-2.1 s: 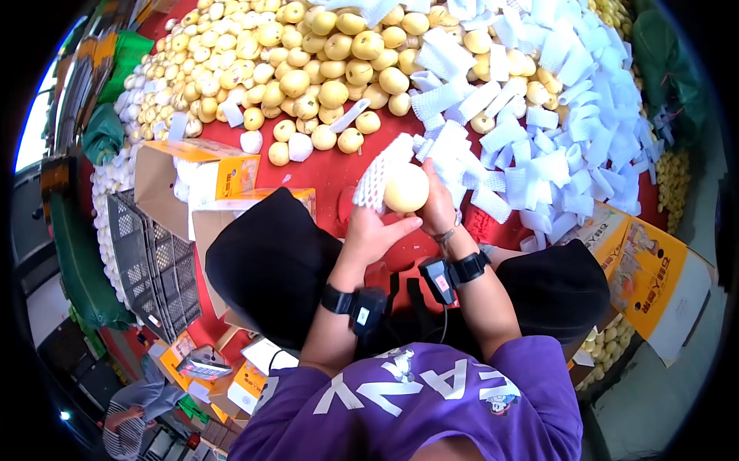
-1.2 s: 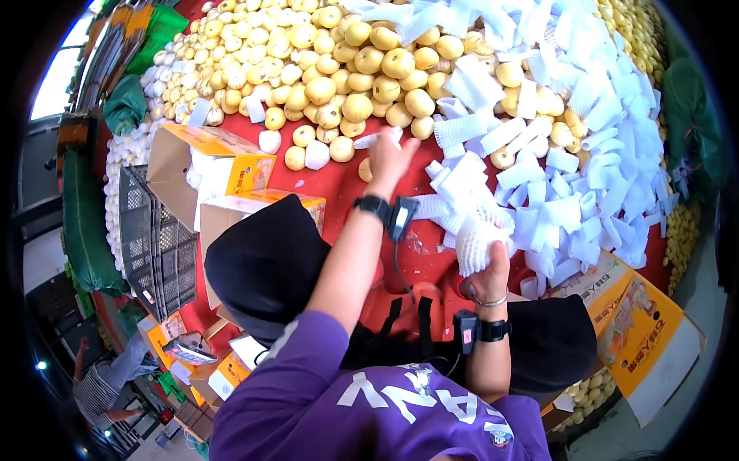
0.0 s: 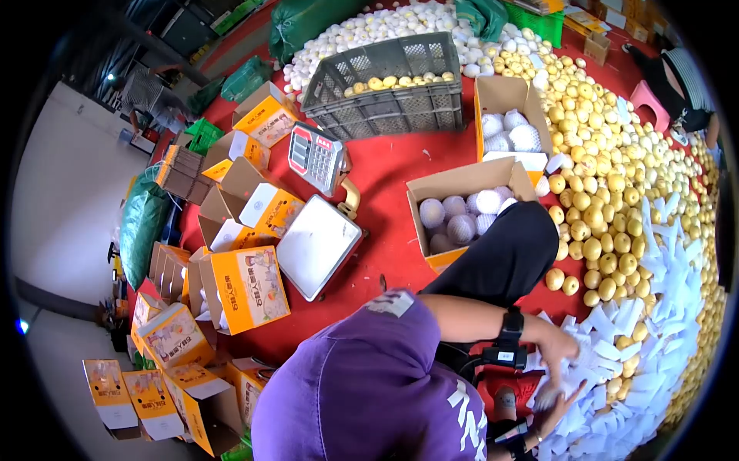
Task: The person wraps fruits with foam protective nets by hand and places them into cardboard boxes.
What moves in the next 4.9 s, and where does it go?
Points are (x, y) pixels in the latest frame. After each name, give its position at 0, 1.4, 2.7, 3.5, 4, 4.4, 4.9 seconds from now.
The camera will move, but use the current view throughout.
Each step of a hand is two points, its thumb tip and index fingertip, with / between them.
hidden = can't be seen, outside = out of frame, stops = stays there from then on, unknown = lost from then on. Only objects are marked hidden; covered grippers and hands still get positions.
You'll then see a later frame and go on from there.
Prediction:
yellow round fruit: (562, 390) outside hidden hidden hidden hidden hidden
white foam net sleeve: (560, 392) outside hidden hidden hidden hidden hidden
white foam net sleeve: (566, 378) outside hidden hidden hidden hidden hidden
yellow round fruit: (570, 285) (570, 285) (570, 288) (568, 399) (561, 405) (571, 386) (566, 368)
white foam net sleeve: hidden (537, 339) (580, 278) (597, 390) (583, 391) (579, 390) (572, 371)
left hand: (544, 391)/(555, 374) (537, 336)/(543, 329) (572, 299)/(571, 286) (564, 418)/(593, 394) (547, 414)/(579, 400) (577, 395)/(579, 389) (563, 374)/(570, 369)
right hand: (566, 391)/(576, 381) outside (555, 367)/(560, 365) (561, 398)/(586, 403) (559, 419)/(571, 399) (573, 409)/(564, 398) (563, 392)/(579, 394)

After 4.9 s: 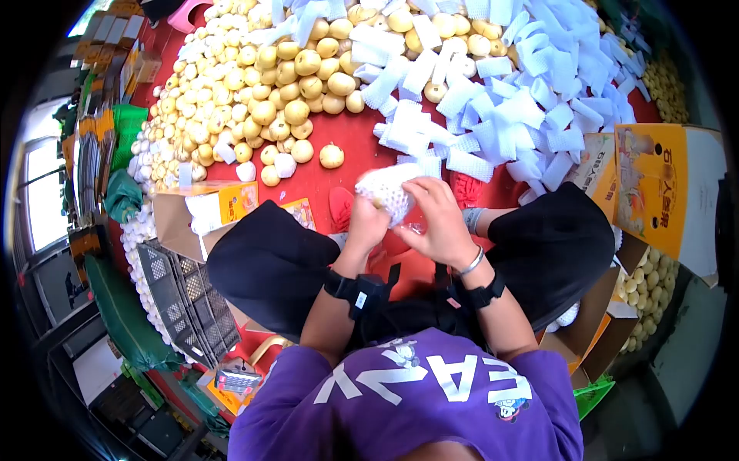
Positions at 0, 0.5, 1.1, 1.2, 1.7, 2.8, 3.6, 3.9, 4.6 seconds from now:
yellow round fruit: (387, 196) (447, 165) (441, 256) (441, 245) (420, 244) (624, 311) hidden hidden hidden
white foam net sleeve: (387, 192) (445, 172) (442, 258) (442, 249) (419, 250) (624, 311) hidden hidden hidden
white foam net sleeve: (400, 136) (407, 105) (390, 250) (371, 213) (419, 248) (625, 309) hidden hidden hidden
yellow round fruit: (435, 91) (435, 91) (435, 91) (435, 91) (435, 91) (435, 91) (478, 133) (538, 189) (629, 300)
left hand: (397, 198)/(397, 179) (407, 111)/(400, 92) (349, 236)/(403, 221) (373, 259)/(385, 201) (383, 267)/(429, 220) (418, 117)/(420, 119) (479, 114)/(477, 113) (445, 129)/(445, 120) (434, 132)/(422, 120)
right hand: (411, 213)/(419, 184) (462, 164)/(447, 145) (459, 243)/(416, 201) (457, 241)/(428, 187) (442, 211)/(419, 208) (629, 314)/(635, 308) (511, 169)/(532, 134) (526, 215)/(538, 162) (606, 312)/(648, 291)

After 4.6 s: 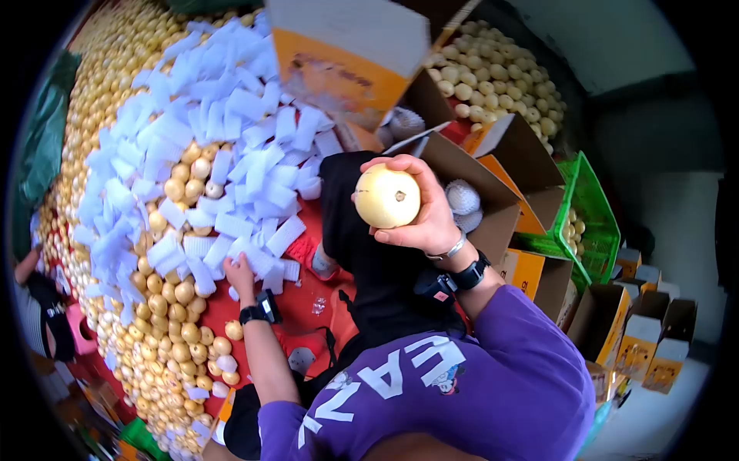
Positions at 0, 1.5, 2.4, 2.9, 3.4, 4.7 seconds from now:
yellow round fruit: (234, 330) (234, 330) (223, 327) (255, 318) (271, 345) (284, 306)
white foam net sleeve: hidden (241, 311) (246, 284) (232, 325) (265, 306) (308, 293)
white foam net sleeve: hidden hidden (228, 294) (228, 294) (228, 294) (253, 335)
left hand: (241, 256)/(230, 257) (231, 322)/(230, 316) (208, 343)/(222, 305) (248, 339)/(228, 319) (276, 364)/(259, 325) (224, 322)/(228, 297)
right hand: (381, 236)/(390, 162) (269, 302)/(268, 295) (247, 313)/(233, 295) (265, 333)/(252, 304) (265, 289)/(266, 305) (273, 330)/(237, 266)

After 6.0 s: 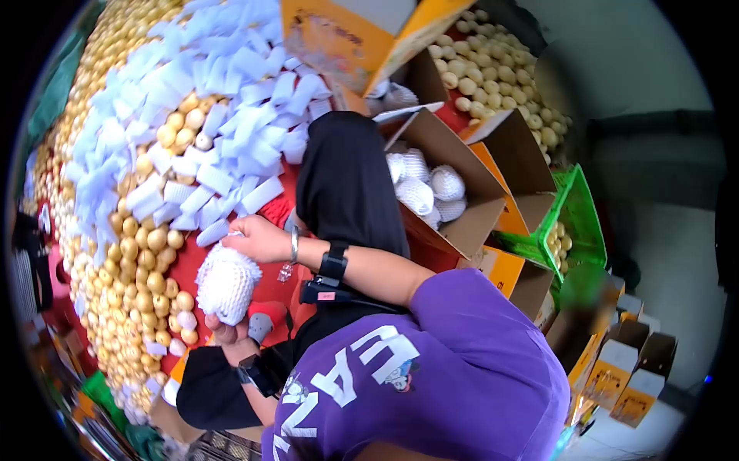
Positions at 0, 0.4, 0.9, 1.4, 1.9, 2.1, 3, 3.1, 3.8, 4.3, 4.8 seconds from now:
yellow round fruit: (227, 284) (241, 266) (441, 185) hidden hidden hidden hidden hidden hidden hidden hidden
white foam net sleeve: (227, 286) (241, 266) (441, 185) hidden hidden hidden hidden hidden hidden hidden hidden
white foam net sleeve: (227, 284) (241, 266) (441, 185) hidden hidden hidden hidden hidden hidden hidden hidden
white foam net sleeve: hidden hidden (238, 238) (243, 229) (214, 259) (235, 244) (193, 318) (208, 307) (176, 282) (177, 263) (170, 264)
blemished yellow fruit: hidden hidden hidden hidden (177, 140) (177, 146) (183, 284) (198, 291) (207, 258) (580, 160) hidden
left hand: (208, 315)/(210, 280) (232, 283)/(233, 263) (224, 258)/(225, 259) (248, 240)/(234, 228) (208, 255)/(198, 254) (224, 242)/(216, 241) (171, 304)/(185, 286) (185, 292)/(206, 277) (168, 312)/(171, 285) (175, 281)/(176, 276) (172, 277)/(172, 271)
right hand: (225, 244)/(231, 247) (260, 291)/(241, 257) (458, 200)/(458, 188) (155, 152)/(156, 147) (176, 151)/(183, 132) (172, 147)/(180, 145) (196, 301)/(156, 252) (188, 274)/(175, 272) (207, 220)/(191, 257) (595, 170)/(580, 154) (572, 142)/(565, 132)

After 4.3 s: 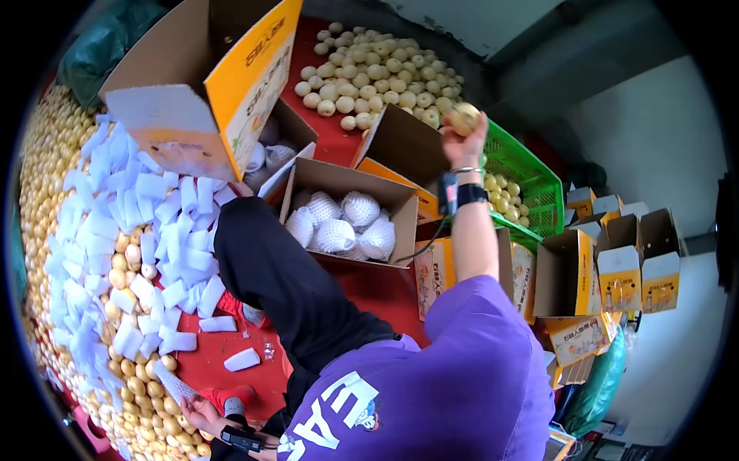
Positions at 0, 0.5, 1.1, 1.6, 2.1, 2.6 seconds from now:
white foam net sleeve: (174, 384) (169, 387) (209, 353) (217, 372) (189, 360) (173, 405)
yellow fruit with dark crack: hidden hidden (144, 306) (146, 317) (148, 333) (191, 380)
left hand: (180, 398)/(180, 395) (176, 397)/(174, 392) (215, 346)/(217, 351) (220, 360)/(224, 367) (185, 368)/(189, 367) (197, 417)/(172, 399)
right hand: (484, 119)/(462, 113) (438, 111)/(426, 106) (132, 302)/(131, 290) (146, 310)/(142, 305) (132, 324)/(134, 335) (167, 364)/(190, 395)

